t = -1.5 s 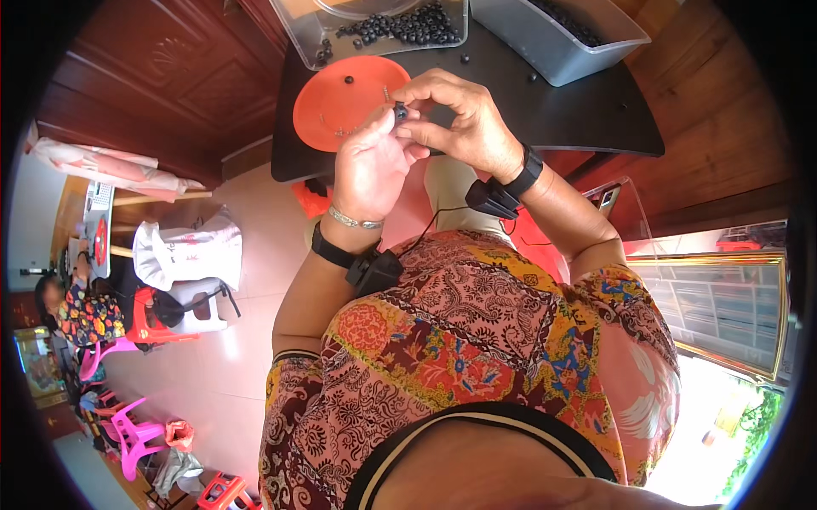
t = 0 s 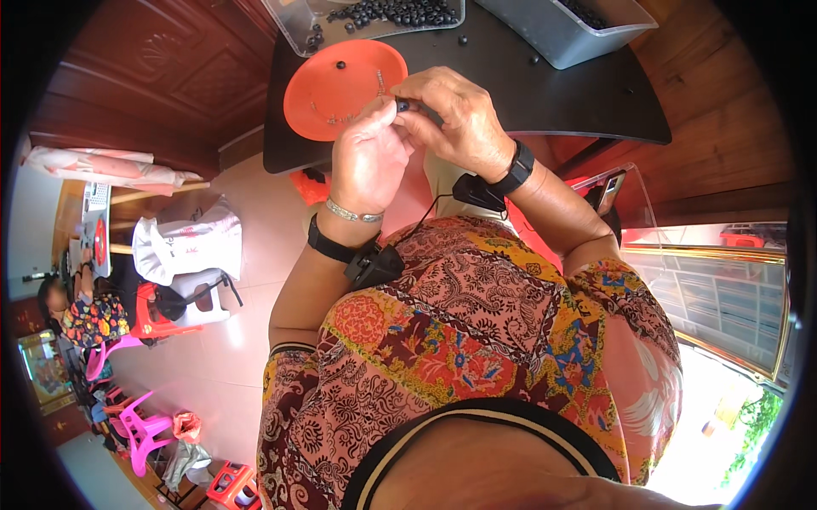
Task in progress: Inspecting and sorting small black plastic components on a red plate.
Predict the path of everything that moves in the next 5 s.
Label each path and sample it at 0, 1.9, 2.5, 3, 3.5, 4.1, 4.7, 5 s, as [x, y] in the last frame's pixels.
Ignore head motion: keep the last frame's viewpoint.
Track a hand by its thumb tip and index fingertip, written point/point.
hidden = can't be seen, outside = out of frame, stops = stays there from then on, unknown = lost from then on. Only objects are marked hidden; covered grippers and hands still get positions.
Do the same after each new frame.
small black plastic component: hidden hidden hidden [387, 81] [374, 108] [370, 117] [351, 139] [344, 141]
left hand: [382, 100]/[406, 95] [358, 133]/[382, 133] [356, 136]/[380, 136] [355, 104]/[385, 94] [361, 110]/[387, 90] [356, 119]/[378, 110] [336, 144]/[357, 141] [332, 145]/[352, 141]
right hand: [403, 118]/[401, 90] [423, 17]/[416, 15] [389, 24]/[383, 17] [398, 90]/[363, 53] [387, 119]/[358, 89] [380, 125]/[368, 111] [361, 105]/[350, 98] [349, 87]/[341, 83]

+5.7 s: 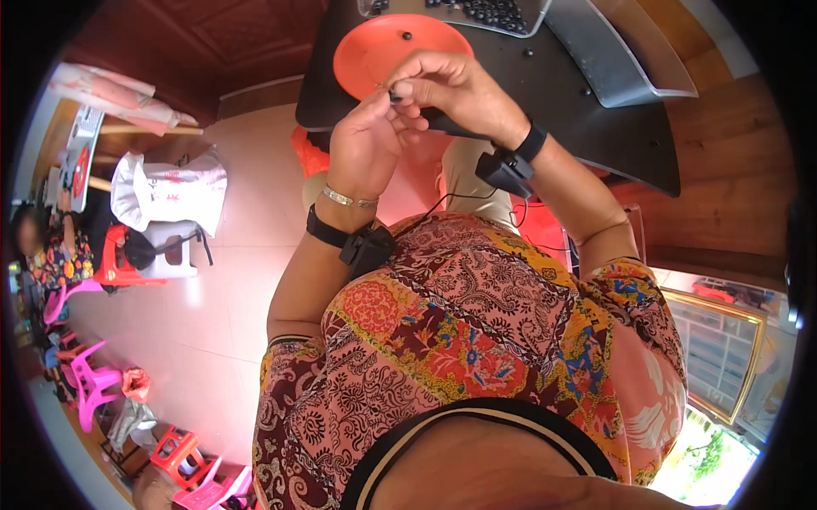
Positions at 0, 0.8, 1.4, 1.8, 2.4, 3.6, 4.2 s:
small black plastic component: [394, 96] [409, 101] [404, 104] [396, 108] [389, 105] [436, 86] [434, 88]
left hand: [379, 95]/[404, 95] [394, 98]/[417, 101] [391, 97]/[415, 102] [381, 105]/[403, 112] [375, 101]/[395, 110] [410, 78]/[440, 96] [408, 79]/[439, 102]
right hand: [402, 87]/[395, 93] [419, 95]/[412, 96] [420, 104]/[414, 98] [471, 12]/[468, 4] [465, 8]/[460, 5] [454, 79]/[428, 71] [449, 83]/[425, 79]

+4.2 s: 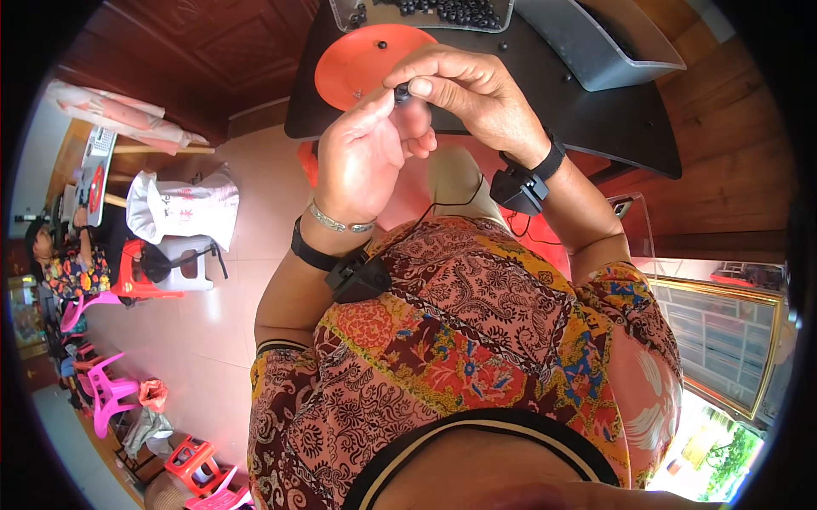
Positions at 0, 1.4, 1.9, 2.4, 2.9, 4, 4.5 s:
small black plastic component: hidden hidden hidden hidden hidden outside [403, 87]
left hand: [378, 89]/[409, 107] [370, 95]/[399, 92] [372, 93]/[409, 84] [358, 105]/[386, 99] [314, 109]/[332, 108] [338, 117]/[361, 116] [387, 82]/[412, 78]
right hand: [414, 87]/[392, 86] [393, 118]/[386, 84] [388, 114]/[382, 88] [500, 22]/[501, 0] outside [420, 0]/outside [410, 95]/[394, 56]

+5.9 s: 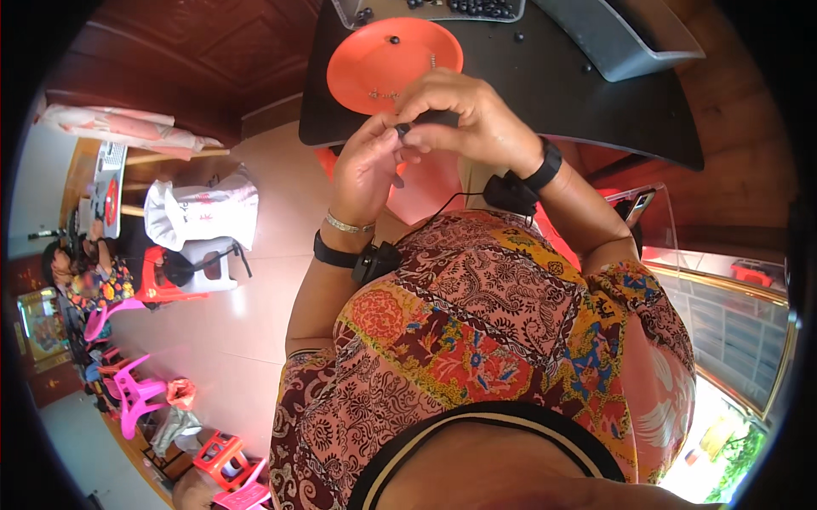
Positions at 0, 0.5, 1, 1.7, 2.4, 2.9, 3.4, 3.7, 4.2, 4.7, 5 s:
small black plastic component: [402, 130] [359, 138] [358, 133] [395, 117] [373, 133] [359, 143] [362, 151] [357, 135] [373, 88] [392, 99] [403, 107]
small black plastic cap: hidden hidden hidden hidden hidden hidden hidden hidden [389, 51] [393, 88] [405, 98]
left hand: [383, 127]/[405, 123] [344, 140]/[363, 140] [344, 134]/[365, 134] [387, 119]/[405, 116] [357, 134]/[381, 136] [343, 143]/[366, 146] [345, 150]/[368, 153] [340, 136]/[363, 139] [349, 90]/[384, 94] [365, 98]/[402, 99] [377, 104]/[413, 109]
right hand: [417, 129]/[411, 116] [400, 80]/[395, 76] [401, 67]/[400, 63] [406, 116]/[407, 109] outside outside outside outside [400, 48]/[383, 40] [410, 87]/[388, 79] [421, 99]/[401, 92]

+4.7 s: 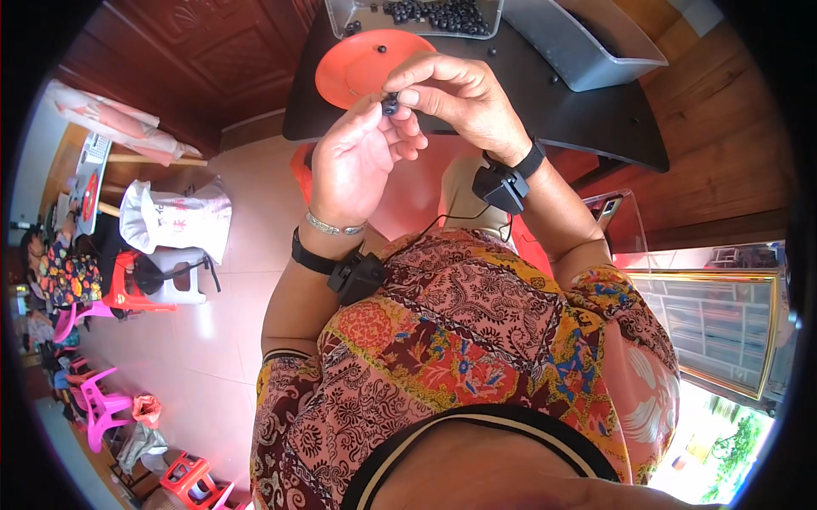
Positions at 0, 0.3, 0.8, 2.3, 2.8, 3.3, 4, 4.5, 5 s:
small black plastic component: [389, 107] [398, 116] [398, 120] [404, 131] [404, 134] [405, 136] [406, 133] [405, 137] [401, 143]
small black plastic cap: [392, 97] [400, 108] [400, 112] hidden hidden hidden hidden hidden hidden
left hand: [364, 104]/[398, 108] [374, 112]/[406, 119] [376, 114]/[407, 126] [380, 125]/[411, 122] [384, 129]/[411, 132] [385, 130]/[411, 138] [388, 133]/[410, 128] [390, 135]/[416, 127] [384, 137]/[411, 132]
right hand: [407, 97]/[389, 88] [414, 110]/[398, 102] [411, 116]/[395, 106] [404, 148]/[398, 119] [418, 128]/[403, 121] [417, 131]/[404, 122] [407, 149]/[400, 122] [403, 148]/[400, 128] [399, 155]/[396, 131]

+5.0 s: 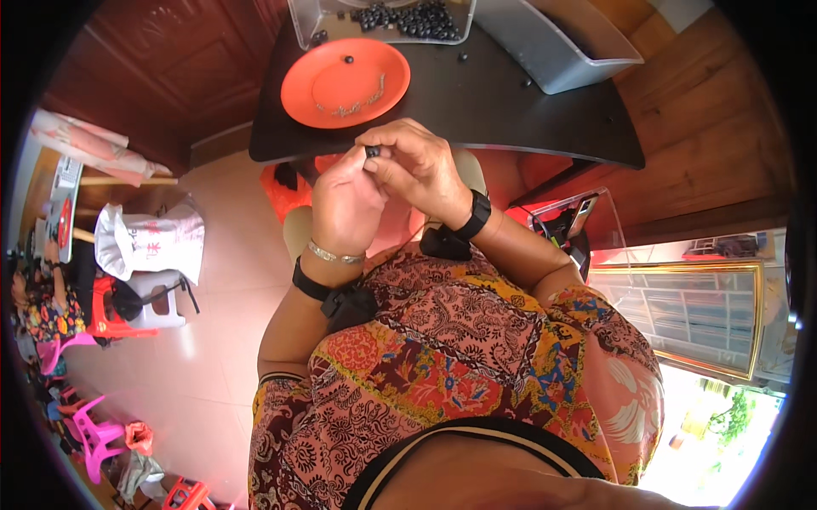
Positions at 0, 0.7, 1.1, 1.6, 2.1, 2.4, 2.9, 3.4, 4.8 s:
small black plastic component: [373, 152] outside hidden hidden hidden hidden hidden hidden hidden
small black plastic component: hidden hidden hidden hidden hidden hidden hidden [402, 30] [328, 111]
left hand: [355, 147]/[383, 139] [275, 135]/[298, 128] [224, 118]/[236, 114] [228, 129]/[244, 124] [235, 134]/[260, 134] [238, 132]/[263, 135] [224, 136]/[248, 134] [226, 131]/[248, 126] [309, 111]/[337, 104]
right hand: [371, 165]/[368, 140] [562, 5]/outside outside [422, 8]/outside [388, 25]/[366, 20] [414, 26]/[397, 22] [374, 3]/[369, 3] [410, 28]/[404, 21] [339, 129]/[328, 90]

